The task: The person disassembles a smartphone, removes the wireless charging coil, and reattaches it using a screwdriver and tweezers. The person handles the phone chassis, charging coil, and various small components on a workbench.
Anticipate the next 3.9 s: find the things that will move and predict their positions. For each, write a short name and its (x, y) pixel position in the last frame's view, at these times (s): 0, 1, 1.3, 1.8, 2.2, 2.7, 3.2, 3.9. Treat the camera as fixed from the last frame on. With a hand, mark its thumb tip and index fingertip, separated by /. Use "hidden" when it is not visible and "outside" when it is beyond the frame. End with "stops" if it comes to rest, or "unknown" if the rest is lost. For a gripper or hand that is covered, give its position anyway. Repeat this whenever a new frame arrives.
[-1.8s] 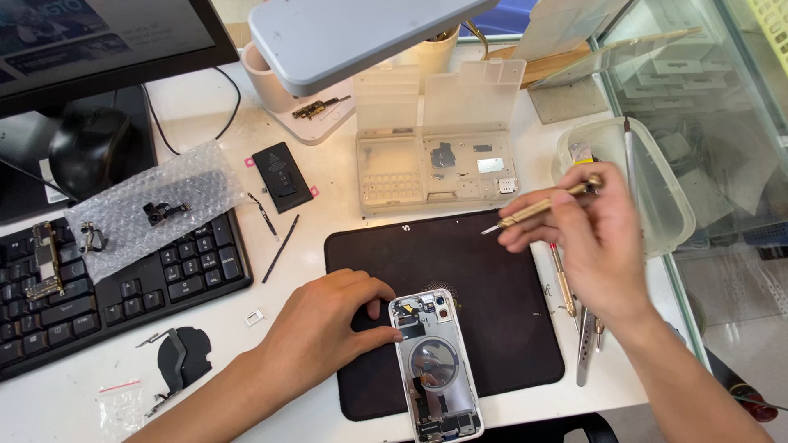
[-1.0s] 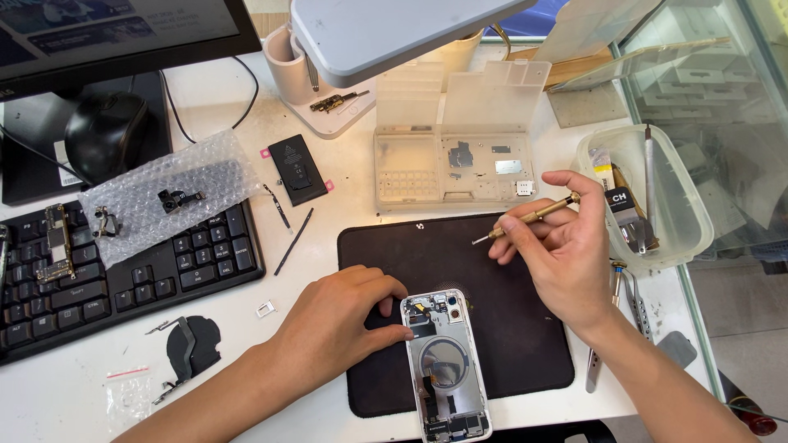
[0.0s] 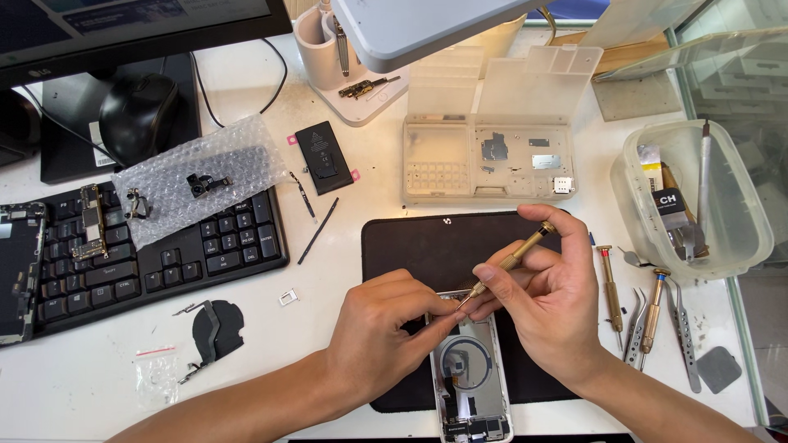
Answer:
white smartphone chassis: (469, 368) (468, 368) (468, 368) (468, 368) (468, 368) (460, 365) (439, 362) (424, 369)
gold precision screwdriver with black cap: (506, 263) (521, 277) (517, 274) (511, 275) (510, 276) (555, 264) (561, 274) (487, 303)
left hand: (457, 322)/(452, 312) (456, 320)/(459, 308) (455, 319)/(460, 307) (455, 319)/(458, 308) (460, 318)/(455, 307) (425, 372)/(423, 349) (439, 418)/(379, 350) (428, 434)/(411, 309)
right hand: (488, 269)/(522, 211) (495, 290)/(544, 229) (492, 289)/(537, 226) (490, 290)/(532, 227) (488, 290)/(524, 231) (530, 268)/(595, 227) (531, 277)/(594, 235) (474, 311)/(510, 272)

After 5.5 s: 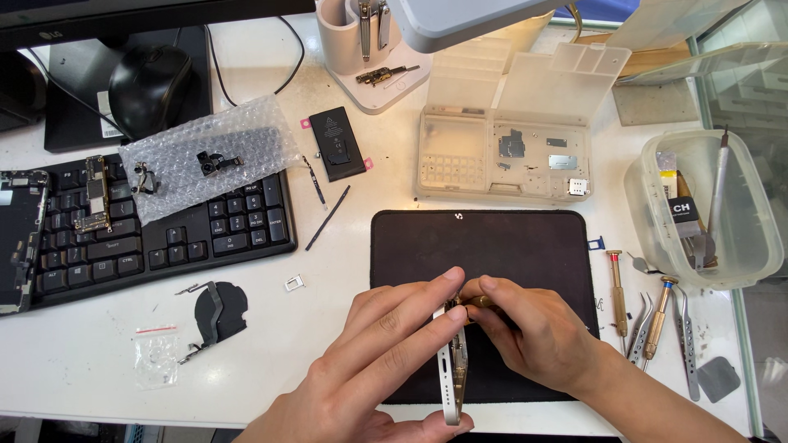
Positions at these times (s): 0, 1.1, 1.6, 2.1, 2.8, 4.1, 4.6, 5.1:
white smartphone chassis: hidden (452, 360) (454, 360) (452, 360) (453, 359) (451, 355) (418, 349) (444, 346)
gold precision screwdriver with black cap: (478, 302) (461, 298) (462, 300) (462, 302) (464, 311) (460, 299) (567, 287) (573, 270)
right hand: (470, 315)/(483, 279) (467, 313)/(464, 289) (457, 317)/(461, 295) (467, 312)/(468, 285) (465, 315)/(463, 291) (460, 310)/(459, 274) (541, 289)/(619, 251) (553, 264)/(614, 233)

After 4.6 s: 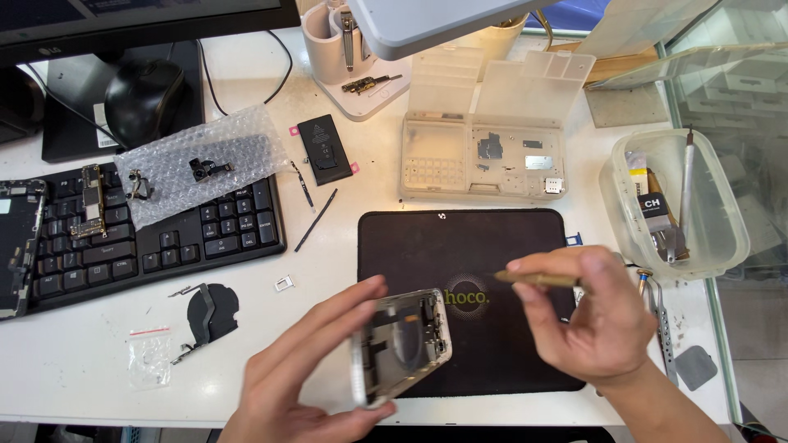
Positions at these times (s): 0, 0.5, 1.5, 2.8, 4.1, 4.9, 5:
white smartphone chassis: (401, 346) (435, 346) (455, 344) (453, 339) (448, 343) (458, 346) (458, 346)
gold precision screwdriver with black cap: (539, 279) (546, 264) (461, 333) (511, 279) (473, 322) (526, 294) (520, 295)
left hand: (390, 404)/(368, 303) (443, 407)/(396, 347) (462, 388)/(430, 305) (408, 361)/(415, 324) (412, 362)/(418, 315) (414, 383)/(417, 348) (414, 388)/(418, 353)
right hand: (519, 284)/(580, 242) (529, 259)/(578, 226) (486, 337)/(462, 311) (521, 281)/(500, 250) (482, 325)/(463, 292) (511, 301)/(507, 284) (504, 303)/(500, 286)

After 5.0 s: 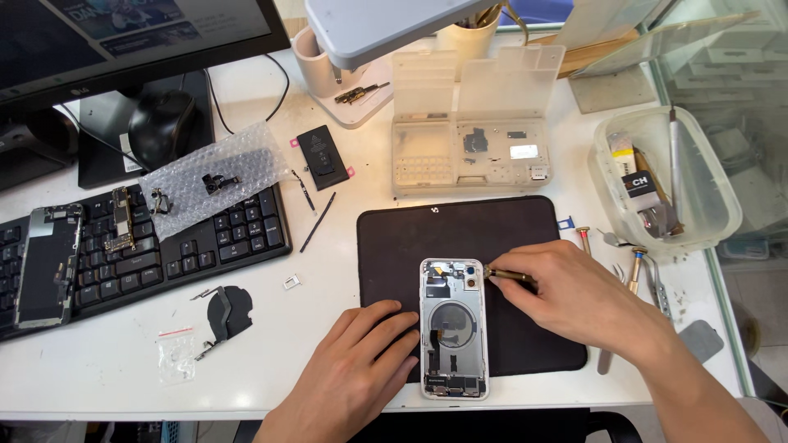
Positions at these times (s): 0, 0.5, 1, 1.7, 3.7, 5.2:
gold precision screwdriver with black cap: (511, 276) (510, 268) (505, 266) (496, 266) (528, 219) (520, 221)
left hand: (412, 367)/(414, 334) (418, 367)/(420, 340) (415, 360)/(420, 335) (415, 362)/(418, 337) outside/(321, 430) (183, 358)/(171, 357)
right hand: (495, 284)/(493, 270) (496, 277)/(488, 261) (489, 275)/(483, 260) (483, 275)/(476, 260) (502, 214)/(496, 205) (519, 222)/(507, 210)

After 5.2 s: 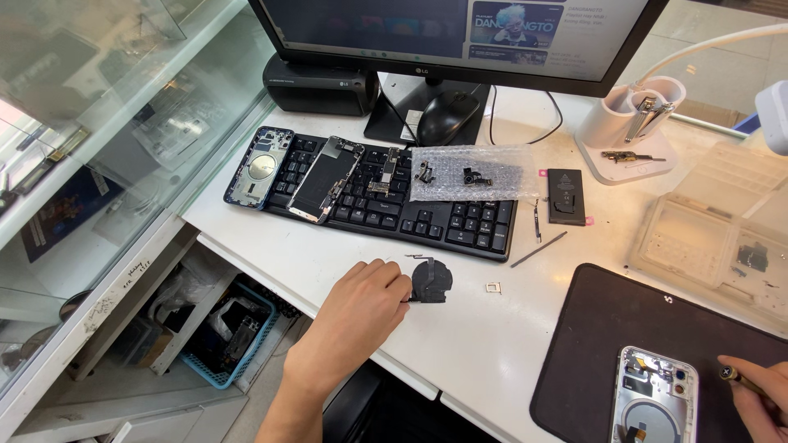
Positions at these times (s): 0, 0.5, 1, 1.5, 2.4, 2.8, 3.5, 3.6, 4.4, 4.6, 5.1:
gold precision screwdriver with black cap: (739, 379) (740, 380) (743, 381) (744, 383) (655, 371) (658, 384) (666, 396) (667, 395) (668, 396) (657, 394) (663, 400)
black and copper wireless charging coil: (431, 281) (436, 278) (439, 278) (457, 283) (565, 375) (580, 403) (584, 401) (585, 398) (585, 396) (583, 400) (591, 412)
left hand: (402, 306)/(397, 301) (412, 301)/(412, 299) (425, 290)/(426, 280) (437, 291)/(436, 284) (572, 368)/(567, 374) (572, 369)/(569, 374) (587, 383)/(589, 386) (587, 386)/(589, 387) (581, 384)/(583, 383) (582, 388)/(584, 385) (593, 404)/(591, 397)
right hand: (736, 380)/(726, 358) (736, 383)/(729, 359) (738, 385)/(729, 359) (736, 385)/(726, 357) (627, 379)/(599, 357) (626, 394)/(602, 388) (622, 396)/(607, 381) (623, 395)/(607, 379) (623, 392)/(607, 376) (615, 393)/(603, 387) (617, 408)/(618, 407)

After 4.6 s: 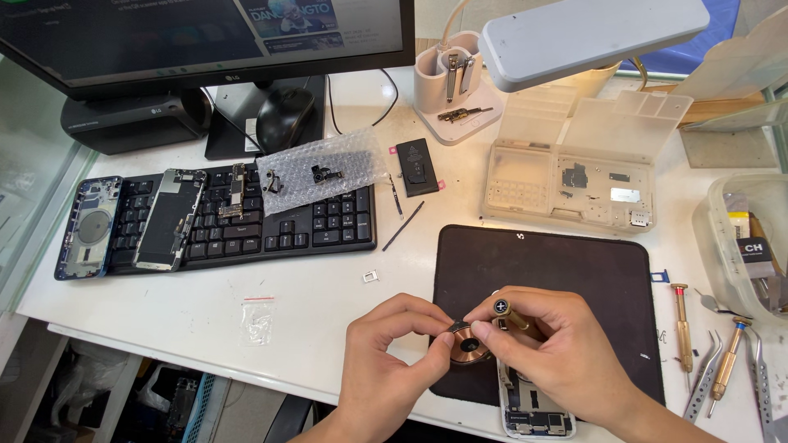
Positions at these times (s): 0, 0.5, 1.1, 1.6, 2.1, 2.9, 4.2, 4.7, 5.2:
gold precision screwdriver with black cap: (513, 317) (516, 323) (521, 333) (524, 335) (533, 338) (533, 344) (539, 349) (538, 344) (540, 355)
black and copper wireless charging coil: (468, 345) (474, 353) (478, 358) (480, 370) (480, 370) (479, 377) stops
left hand: (448, 341)/(451, 337) (459, 352)/(455, 347) (463, 354)/(461, 346) (464, 362)/(462, 353) (459, 363)/(456, 362) (466, 367)/(463, 360) (464, 374)/(465, 358) (460, 362)/(453, 362) (455, 367)/(451, 366)
right hand: (481, 332)/(473, 329) (483, 346)/(484, 344) (488, 358)/(488, 348) (489, 365)/(490, 363) (494, 363)/(490, 356) (490, 370)/(493, 361) (496, 373)/(495, 373) (493, 368)/(494, 365) (499, 366)/(497, 366)

